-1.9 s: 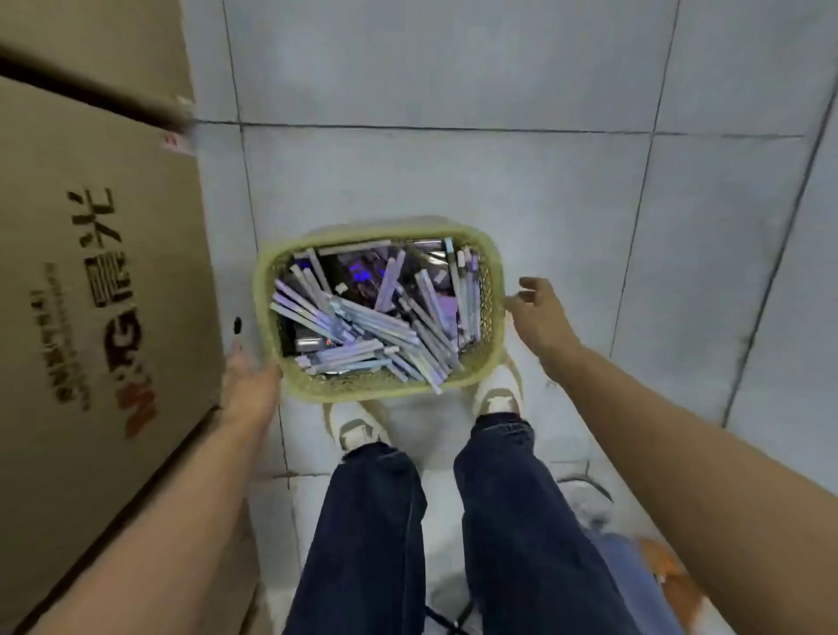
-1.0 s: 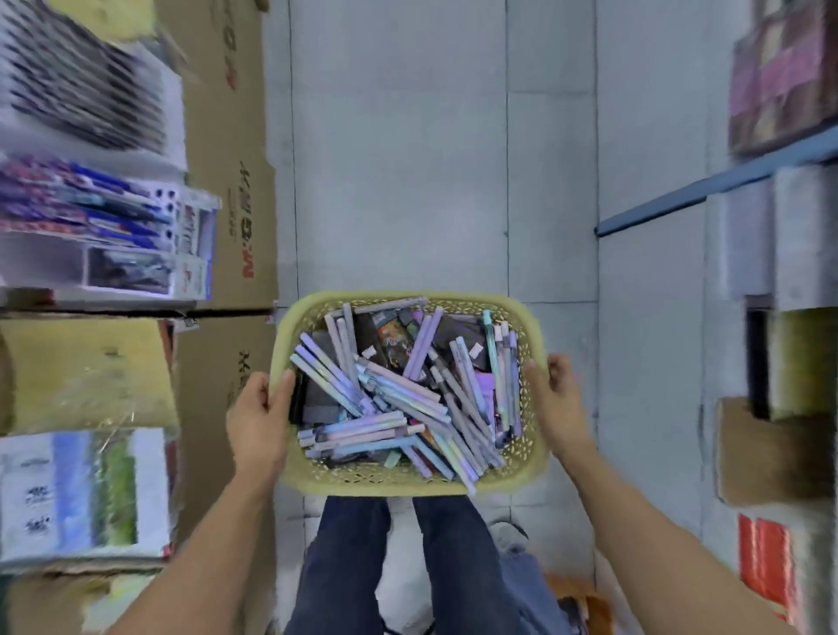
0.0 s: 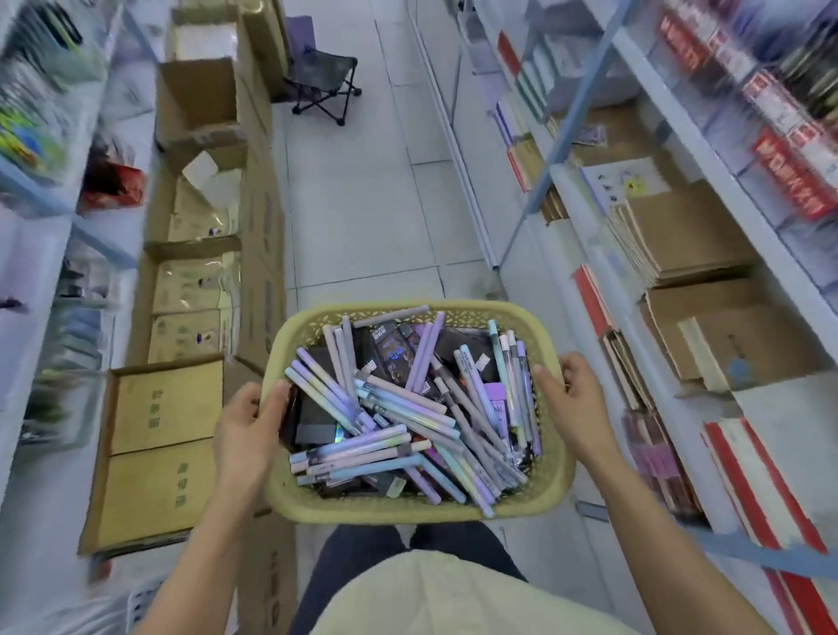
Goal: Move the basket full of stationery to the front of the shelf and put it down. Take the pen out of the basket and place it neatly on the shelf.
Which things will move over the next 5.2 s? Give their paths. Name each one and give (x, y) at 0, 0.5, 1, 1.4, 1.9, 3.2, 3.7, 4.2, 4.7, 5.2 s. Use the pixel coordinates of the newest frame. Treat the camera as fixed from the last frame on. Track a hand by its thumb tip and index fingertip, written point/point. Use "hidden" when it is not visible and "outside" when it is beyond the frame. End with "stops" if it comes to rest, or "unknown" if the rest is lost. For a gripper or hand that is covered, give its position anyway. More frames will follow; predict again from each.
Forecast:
yellow-green plastic basket of stationery: (419, 410) (367, 91) outside outside outside outside outside outside (410, 33) (404, 22)
left hand: (280, 377)/(276, 408) (271, 83)/(266, 118) outside outside outside outside outside (405, 17)/(399, 18) (410, 54)/(407, 57) (404, 72)/(410, 72)
right hand: (533, 363)/(543, 373) (461, 93)/(467, 102) outside outside outside outside outside (417, 50)/(414, 52) (424, 91)/(422, 92) (412, 73)/(413, 77)

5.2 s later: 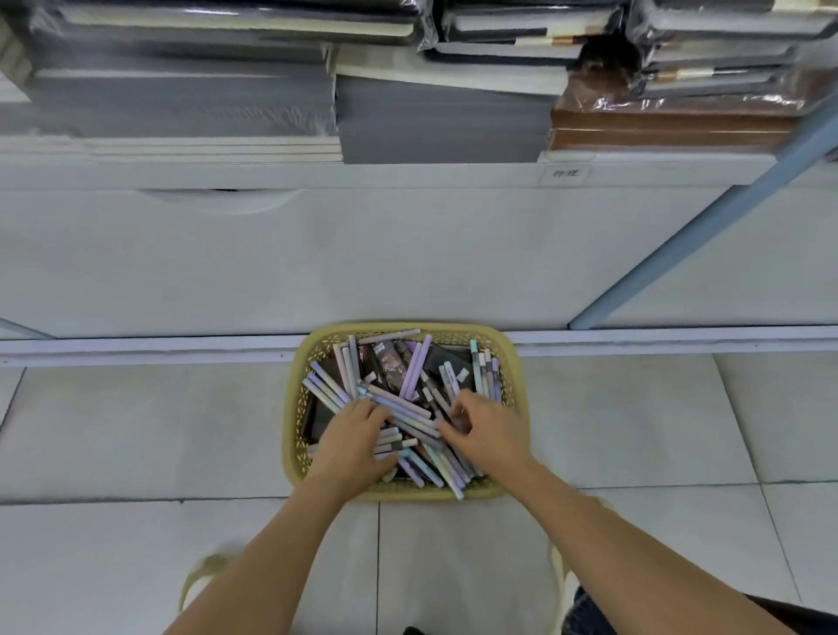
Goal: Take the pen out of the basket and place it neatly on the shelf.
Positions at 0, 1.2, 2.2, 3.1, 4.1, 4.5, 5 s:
left hand: (401, 447)/(394, 418) (376, 321)/(410, 318) unknown
right hand: (435, 418)/(457, 417) (401, 357)/(397, 377) unknown

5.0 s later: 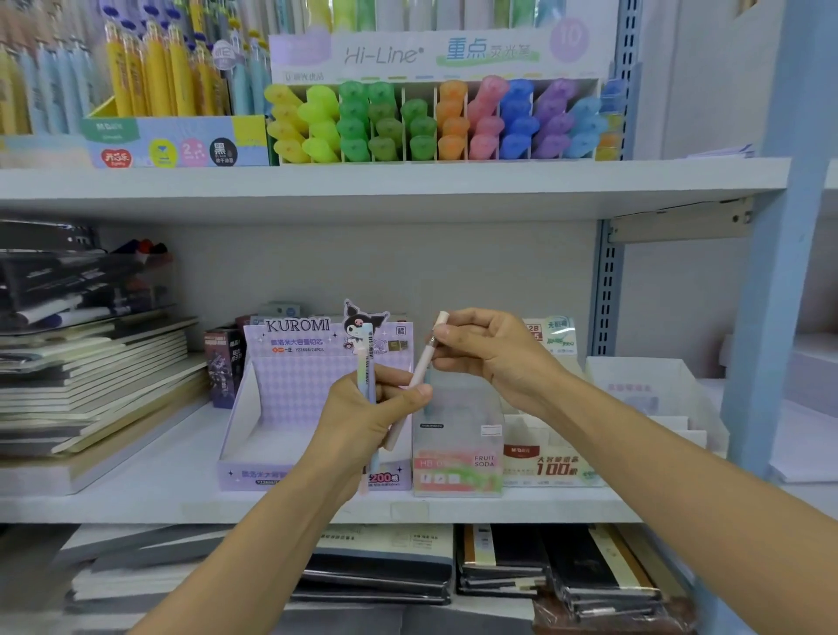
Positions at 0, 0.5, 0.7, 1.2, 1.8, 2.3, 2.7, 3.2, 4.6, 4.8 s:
pale pink pen: (418, 376) (454, 334) (480, 328) (447, 368) (441, 374) stops
blue and lilac gradient pen: (372, 397) (383, 399) (365, 391) (364, 388) (373, 379) (391, 395) (391, 383) (438, 418) (449, 382) (450, 378)
pink and green gradient pen: (363, 414) (374, 416) (363, 408) (356, 413) (359, 414) (369, 433) (316, 409) (364, 403) (394, 413) (391, 413)
left hand: (426, 385)/(410, 385) (415, 372)/(415, 378) (375, 372)/(389, 372) (377, 377)/(388, 379) (382, 376)/(412, 374) (401, 401)/(426, 394) (363, 385)/(370, 389) (422, 384)/(426, 380) (403, 395)/(422, 399) (401, 396)/(421, 397)
right hand: (437, 330)/(431, 327) (482, 295)/(475, 281) (502, 295)/(501, 284) (459, 334)/(454, 328) (451, 339)/(444, 336) (416, 327)/(404, 321) (458, 385)/(463, 378) (427, 361)/(417, 348) (441, 341)/(449, 341) (443, 321)/(444, 319)

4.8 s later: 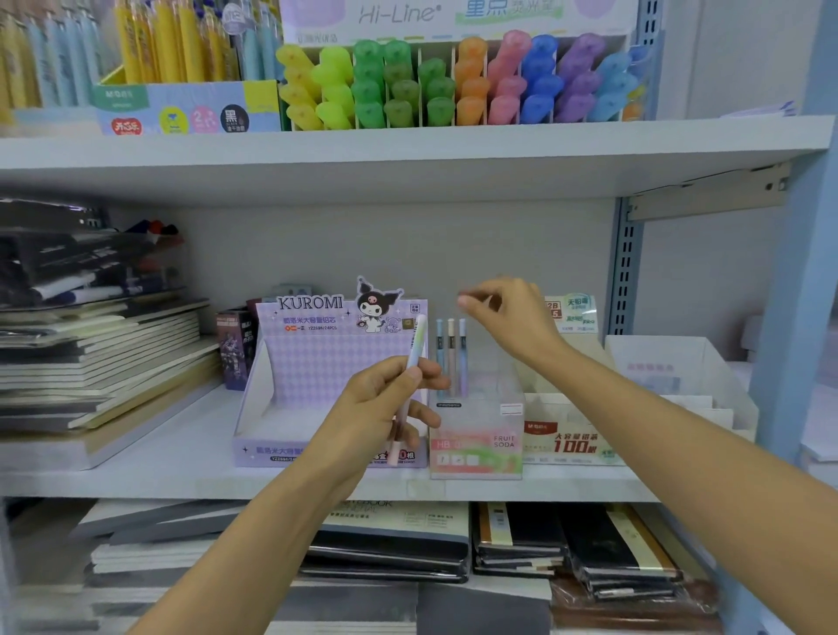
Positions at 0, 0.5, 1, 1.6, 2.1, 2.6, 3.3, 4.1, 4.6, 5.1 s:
pink and green gradient pen: (407, 389) (431, 335) (450, 357) (498, 332) (484, 353) stops
left hand: (417, 371)/(437, 373) (417, 353)/(419, 338) (448, 345)/(440, 344) (470, 434)/(472, 392) (464, 436)/(469, 378) (457, 457)/(456, 417) outside outside outside outside
right hand: (459, 298)/(459, 297) (492, 330)/(482, 333) (457, 298)/(453, 285) (504, 292)/(499, 286) (481, 320)/(483, 306) (513, 327)/(502, 316) outside outside outside outside

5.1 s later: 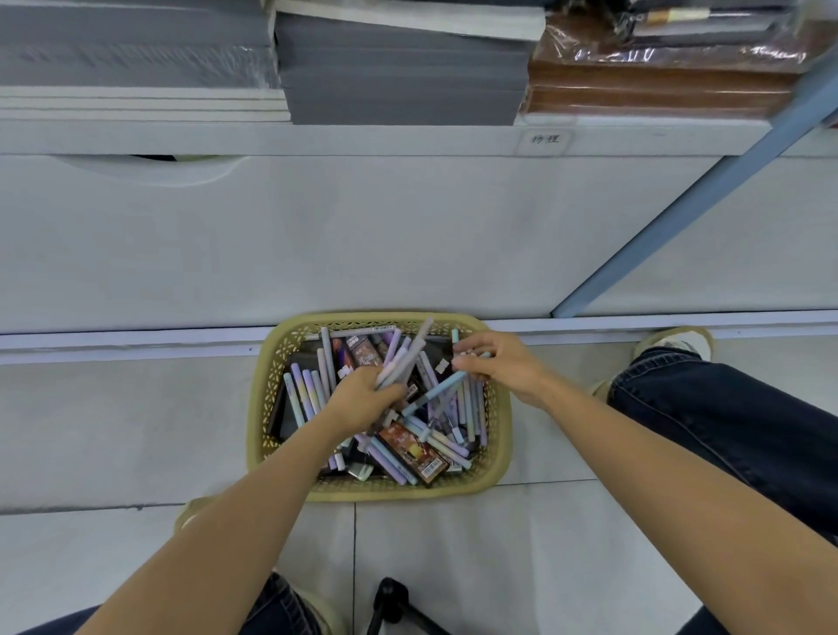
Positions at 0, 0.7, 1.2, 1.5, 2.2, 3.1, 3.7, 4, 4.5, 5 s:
light blue pen: (439, 390) (392, 331) hidden hidden hidden hidden hidden hidden hidden hidden
bunch of pastel and grey pens: (397, 364) (326, 296) (234, 214) outside hidden hidden hidden hidden hidden hidden
left hand: (402, 389)/(396, 402) (359, 285)/(377, 317) (349, 136)/(328, 223) unknown
right hand: (451, 363)/(452, 351) (412, 338)/(400, 320) (346, 258)/(359, 249) unknown

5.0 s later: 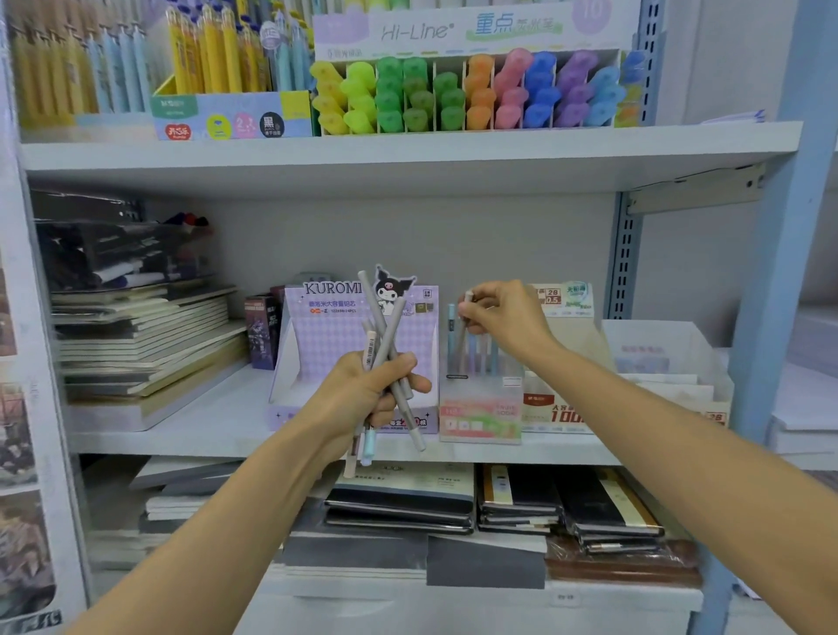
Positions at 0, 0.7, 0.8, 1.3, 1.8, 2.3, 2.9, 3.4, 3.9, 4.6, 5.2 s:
grey pen: (382, 340) (383, 346) (384, 345) (400, 343) (432, 362) (473, 344) (475, 349) (484, 374) (498, 305) (475, 337) (472, 329)
bunch of pastel and grey pens: (375, 380) (368, 383) (370, 383) (381, 386) (404, 412) (423, 400) (389, 375) (417, 375) (399, 375) (391, 378) (389, 371)
left hand: (412, 357)/(411, 379) (407, 368)/(406, 400) (410, 367)/(406, 396) (423, 369)/(411, 390) (456, 391)/(445, 413) (466, 386)/(461, 409) (420, 323)/(431, 337) (460, 345)/(456, 355) (434, 358)/(442, 354) (438, 359)/(419, 372) (442, 343)/(419, 352)
right hand: (463, 306)/(461, 301) (462, 300)/(462, 301) (460, 303)/(460, 304) (452, 313)/(456, 312) (428, 334)/(424, 313) (478, 296)/(476, 304) (496, 370)/(483, 363) (481, 324)/(468, 320) (514, 270)/(509, 273) (470, 306)/(476, 296) (457, 384)/(460, 359)

